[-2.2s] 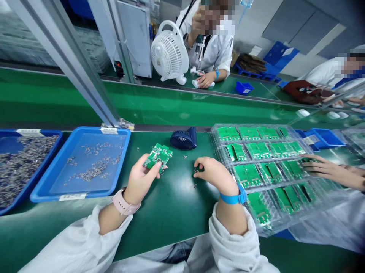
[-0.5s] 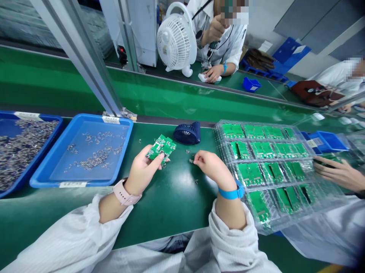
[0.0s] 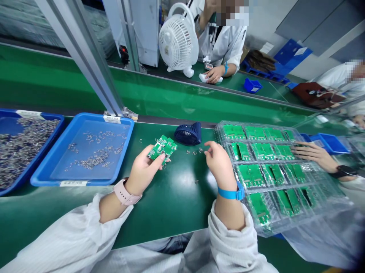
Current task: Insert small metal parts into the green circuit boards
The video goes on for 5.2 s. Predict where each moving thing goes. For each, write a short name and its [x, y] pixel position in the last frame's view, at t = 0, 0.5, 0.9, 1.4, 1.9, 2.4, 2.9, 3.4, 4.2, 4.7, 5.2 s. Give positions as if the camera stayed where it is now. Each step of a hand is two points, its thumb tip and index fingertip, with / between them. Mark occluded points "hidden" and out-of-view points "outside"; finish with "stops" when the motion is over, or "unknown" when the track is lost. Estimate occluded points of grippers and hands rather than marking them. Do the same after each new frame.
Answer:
green circuit board: [163, 149] [164, 149] [165, 149] [163, 148] [164, 148] [168, 153] [167, 154] [166, 154] [169, 153] [169, 154] [183, 166]
small metal part: hidden [192, 151] [194, 148] [180, 150] [177, 149] [180, 149] [179, 151] [176, 152] [180, 149] hidden hidden
left hand: [166, 154]/[164, 152] [167, 154]/[165, 152] [168, 155]/[166, 153] [167, 153]/[165, 153] [168, 153]/[165, 152] [171, 156]/[170, 153] [169, 156]/[168, 154] [168, 155]/[166, 154] [168, 156]/[167, 153] [170, 157]/[170, 153] [175, 171]/[178, 156]
right hand: [206, 151]/[203, 147] [195, 152]/[192, 151] [196, 150]/[194, 149] [185, 154]/[183, 150] [184, 149]/[184, 147] [182, 150]/[180, 151] [181, 151]/[178, 153] [181, 152]/[177, 154] [182, 151]/[181, 150] [179, 152]/[184, 164] [199, 170]/[204, 184]

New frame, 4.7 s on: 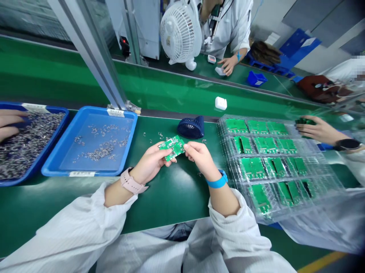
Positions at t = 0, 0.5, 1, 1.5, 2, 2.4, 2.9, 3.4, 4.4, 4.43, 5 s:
green circuit board: [173, 147] [187, 158] [284, 197] [272, 193] stops
green circuit board: [261, 198] [261, 198] [261, 198] [261, 198] [260, 199] [280, 202] [173, 143] [148, 126] [148, 127] [148, 128] [153, 130]
left hand: [175, 150]/[174, 146] [180, 162]/[183, 149] [174, 155]/[180, 150] [174, 154]/[180, 150] [175, 154]/[180, 151] [176, 155]/[182, 151] [162, 138]/[166, 144] [140, 124]/[137, 132] [139, 124]/[138, 132] [140, 124]/[139, 132] [143, 126]/[141, 136]
right hand: [183, 144]/[188, 157] [203, 162]/[209, 175] [298, 195]/[305, 206] [279, 191]/[282, 193] [266, 202]/[272, 213] [294, 213]/[296, 220] [171, 162]/[169, 160] [180, 146]/[176, 142] [155, 162]/[152, 154] [155, 165]/[152, 156] [180, 230]/[172, 220]

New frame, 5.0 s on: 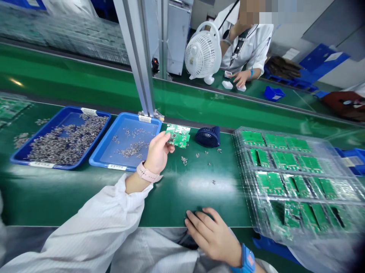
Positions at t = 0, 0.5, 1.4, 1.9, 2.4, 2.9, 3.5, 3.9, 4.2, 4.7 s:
green circuit board: [178, 136] [186, 142] [189, 156] [189, 158] [190, 158] [191, 158] [189, 154] [185, 153] [182, 150] [193, 166]
left hand: [172, 132]/[168, 140] [182, 140]/[178, 147] [194, 159]/[195, 162] [193, 161]/[189, 166] [193, 161]/[188, 165] [193, 162]/[188, 165] [192, 159]/[186, 163] [191, 153]/[191, 156] [187, 148]/[184, 157] [200, 161]/[192, 171]
right hand: [195, 233]/[187, 222] [204, 171]/[201, 171] [205, 153]/[203, 155] [203, 153]/[203, 157] [202, 154]/[199, 158] [200, 153]/[197, 157] [201, 152]/[199, 151] [214, 160]/[211, 157] [216, 162]/[209, 159] [212, 157]/[209, 156]

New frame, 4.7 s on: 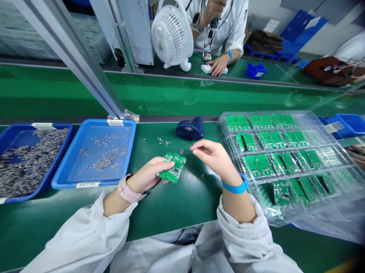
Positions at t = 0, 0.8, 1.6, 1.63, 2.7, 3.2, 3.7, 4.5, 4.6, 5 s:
green circuit board: [172, 167] [170, 170] [171, 171] [172, 171] [171, 169] [171, 169] [180, 166] [274, 199] stops
small metal part: [190, 149] [182, 161] [183, 160] [183, 159] [182, 161] [181, 162] hidden hidden hidden hidden
left hand: [177, 161]/[171, 173] [174, 165]/[171, 174] [176, 167]/[171, 176] [176, 167]/[171, 176] [175, 164]/[170, 171] [176, 163]/[171, 171] [176, 167]/[179, 177] [180, 168]/[188, 175] stops
right hand: [193, 152]/[190, 152] [183, 160]/[184, 162] [184, 161]/[183, 160] [185, 160]/[184, 159] [185, 160]/[184, 164] [186, 159]/[183, 164] [197, 167]/[190, 162] [294, 196]/[282, 188] [294, 194]/[283, 184] [296, 192]/[280, 181]

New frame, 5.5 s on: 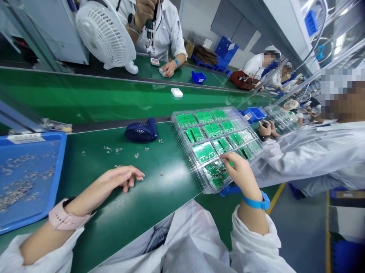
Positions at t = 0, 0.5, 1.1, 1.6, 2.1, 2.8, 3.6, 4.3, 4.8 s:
green circuit board: [204, 152] [205, 151] [213, 144] [109, 153] [99, 149] [97, 150] [99, 150] stops
left hand: [134, 172]/[143, 176] [133, 172]/[143, 176] [130, 170]/[139, 175] [103, 157]/[110, 154] [88, 148]/[94, 157] [87, 147]/[94, 155] [89, 147]/[96, 157] [91, 148]/[96, 157] [92, 148]/[97, 157]
right hand: [225, 160]/[218, 158] [208, 149]/[212, 147] [220, 146]/[215, 140] [118, 156]/[114, 147] [129, 170]/[124, 172] [139, 165]/[136, 165] [121, 164]/[116, 165] [121, 169]/[117, 167] [123, 168]/[123, 166]

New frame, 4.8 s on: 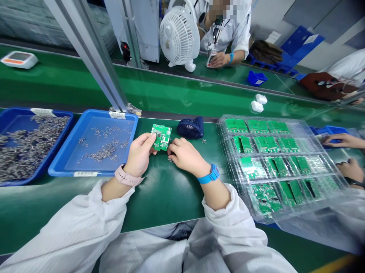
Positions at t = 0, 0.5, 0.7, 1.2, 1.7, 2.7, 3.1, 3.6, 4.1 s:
green circuit board: [161, 137] [161, 138] [163, 139] [171, 142] [176, 154] [168, 145] [165, 146] stops
small metal part: [169, 155] [176, 142] [174, 144] [176, 146] [179, 148] [179, 144] [174, 148] stops
left hand: [156, 134]/[156, 142] [157, 135]/[158, 143] [159, 136]/[160, 144] [165, 142]/[163, 149] [178, 162]/[174, 165] [170, 144]/[173, 159] stops
right hand: [169, 156]/[169, 155] [177, 143]/[175, 139] [174, 145]/[176, 144] [189, 139]/[189, 139] [178, 147]/[179, 147] [179, 144]/[179, 145] [176, 147]/[175, 149] stops

